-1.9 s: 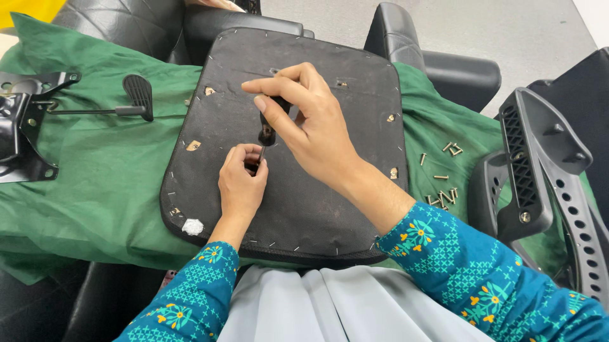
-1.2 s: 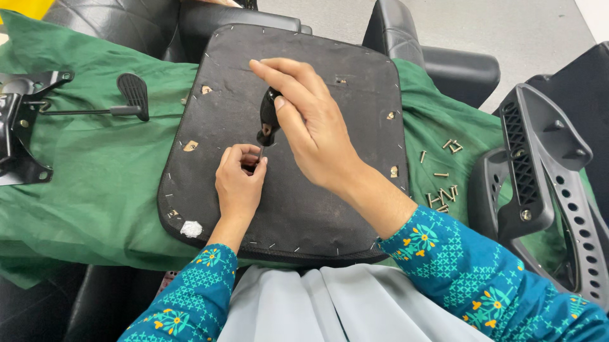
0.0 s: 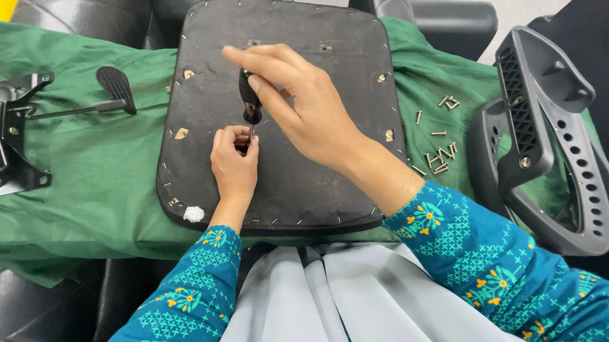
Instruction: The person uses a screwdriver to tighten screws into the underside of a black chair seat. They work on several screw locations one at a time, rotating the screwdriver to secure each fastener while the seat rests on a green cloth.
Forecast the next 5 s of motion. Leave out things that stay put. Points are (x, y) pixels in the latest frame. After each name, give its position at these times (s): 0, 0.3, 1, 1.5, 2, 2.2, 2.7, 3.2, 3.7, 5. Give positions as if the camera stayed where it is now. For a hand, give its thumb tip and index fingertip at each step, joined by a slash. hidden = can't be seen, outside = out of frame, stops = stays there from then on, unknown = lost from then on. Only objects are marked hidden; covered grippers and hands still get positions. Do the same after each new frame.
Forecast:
black-handled screwdriver: (252, 111) (252, 113) (245, 115) (249, 122) (258, 119) (257, 122) (261, 122) (265, 116) (269, 113) (268, 105)
left hand: (255, 137)/(250, 135) (255, 137)/(249, 134) (254, 139)/(251, 136) (257, 139)/(248, 137) (258, 140)/(247, 135) (258, 140)/(246, 134) (259, 140)/(246, 130) (264, 146)/(237, 124) (238, 146)/(234, 121) (231, 136)/(227, 119)
right hand: (258, 83)/(235, 55) (260, 90)/(233, 58) (243, 95)/(221, 68) (245, 104)/(222, 73) (253, 99)/(233, 75) (253, 96)/(234, 70) (249, 101)/(240, 79) (259, 95)/(242, 66) (265, 86)/(246, 63) (272, 82)/(251, 41)

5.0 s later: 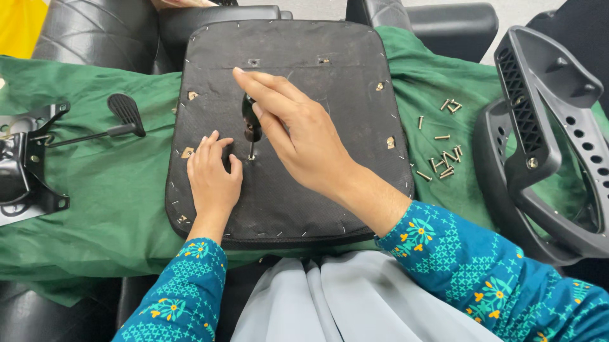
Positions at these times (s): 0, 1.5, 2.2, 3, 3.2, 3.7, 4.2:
left hand: (233, 156)/(228, 141) (246, 161)/(236, 146) (241, 163)/(238, 147) (235, 160)/(227, 149) stops
right hand: (254, 110)/(230, 74) (230, 109)/(212, 83) (238, 106)/(215, 74) (249, 116)/(229, 91) (261, 120)/(230, 88) (263, 127)/(232, 98) (269, 119)/(247, 79)

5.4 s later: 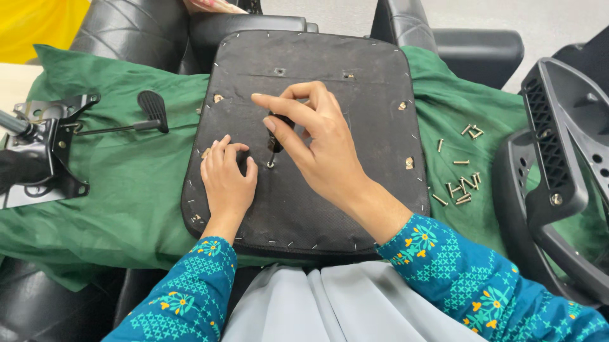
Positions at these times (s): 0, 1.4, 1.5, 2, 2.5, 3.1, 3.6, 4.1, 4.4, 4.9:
black-handled screwdriver: (275, 143) (273, 144) (273, 142) (272, 143) (272, 146) (269, 148) (273, 144) (274, 142) (268, 144) (262, 142)
right hand: (273, 121)/(259, 93) (276, 122)/(258, 93) (282, 121)/(260, 86) (278, 124)/(257, 92) (277, 124)/(256, 94) (268, 127)/(250, 98) (276, 122)/(260, 94) (278, 121)/(267, 72) (266, 123)/(256, 80) (272, 116)/(254, 100)

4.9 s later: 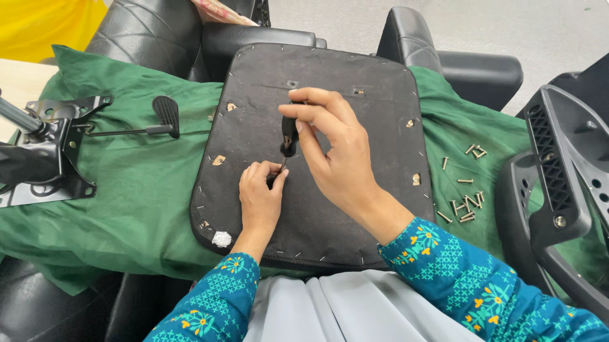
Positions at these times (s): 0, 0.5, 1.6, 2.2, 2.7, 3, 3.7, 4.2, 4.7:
black-handled screwdriver: (288, 145) (293, 147) (295, 157) (324, 149) (340, 150) (346, 145) stops
left hand: (286, 171)/(280, 173) (284, 174)/(280, 173) (284, 176)/(279, 171) (285, 175)/(274, 163) (280, 172)/(274, 160) (277, 174)/(279, 161) (277, 170)/(278, 165) (279, 167)/(273, 165) (282, 164)/(270, 165)
right hand: (300, 122)/(285, 106) (306, 124)/(294, 100) (306, 132)/(295, 108) (346, 120)/(351, 120) (358, 166)/(360, 159) (376, 158)/(367, 152) (379, 151)/(367, 146) stops

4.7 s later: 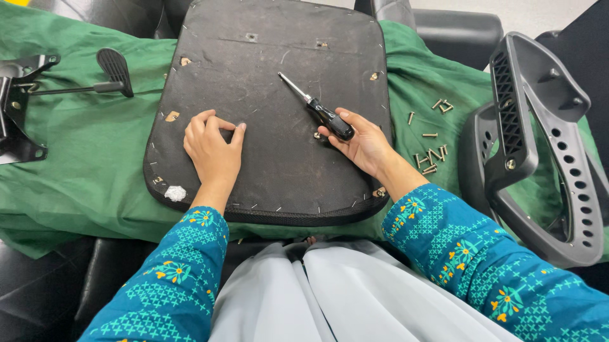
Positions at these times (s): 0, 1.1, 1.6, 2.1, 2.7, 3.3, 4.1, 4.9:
black-handled screwdriver: (315, 105) (315, 106) (315, 105) (316, 106) (316, 106) (314, 106) (316, 114) (360, 138)
right hand: (345, 112)/(335, 110) (346, 113)/(336, 112) (345, 112)/(335, 111) (348, 113)/(337, 113) (350, 113)/(336, 111) (350, 113)/(337, 111) (347, 122)/(336, 118) (350, 149)/(343, 137)

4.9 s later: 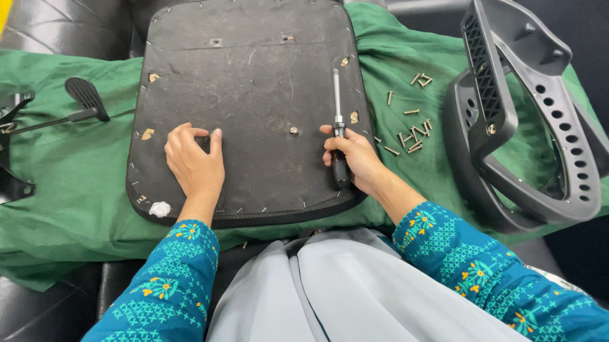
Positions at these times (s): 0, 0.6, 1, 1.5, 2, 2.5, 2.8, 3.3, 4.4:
black-handled screwdriver: (339, 128) (397, 118) (390, 125) (407, 109) (365, 86) (321, 118) (299, 119) (224, 137) (162, 150)
silver screw: (214, 137) (215, 137) (215, 136) (214, 135) (207, 138) (196, 139) (186, 136) stops
silver screw: hidden hidden hidden hidden (333, 106) (287, 132) (263, 135) (193, 165) (147, 189)
left hand: (217, 135)/(205, 134) (215, 139)/(208, 135) (218, 138)/(209, 141) (216, 142)/(209, 137) (215, 143)/(208, 137) (213, 144)/(205, 136) (212, 151)/(193, 132) (160, 185)/(137, 167) (155, 190)/(145, 192)
right hand: (330, 141)/(322, 129) (379, 139)/(394, 131) (378, 143)/(390, 136) (390, 122)/(400, 122) (340, 103)/(349, 101) (295, 131)/(309, 127) (273, 133)/(287, 130) (201, 159)/(218, 151) (151, 181)/(166, 166)

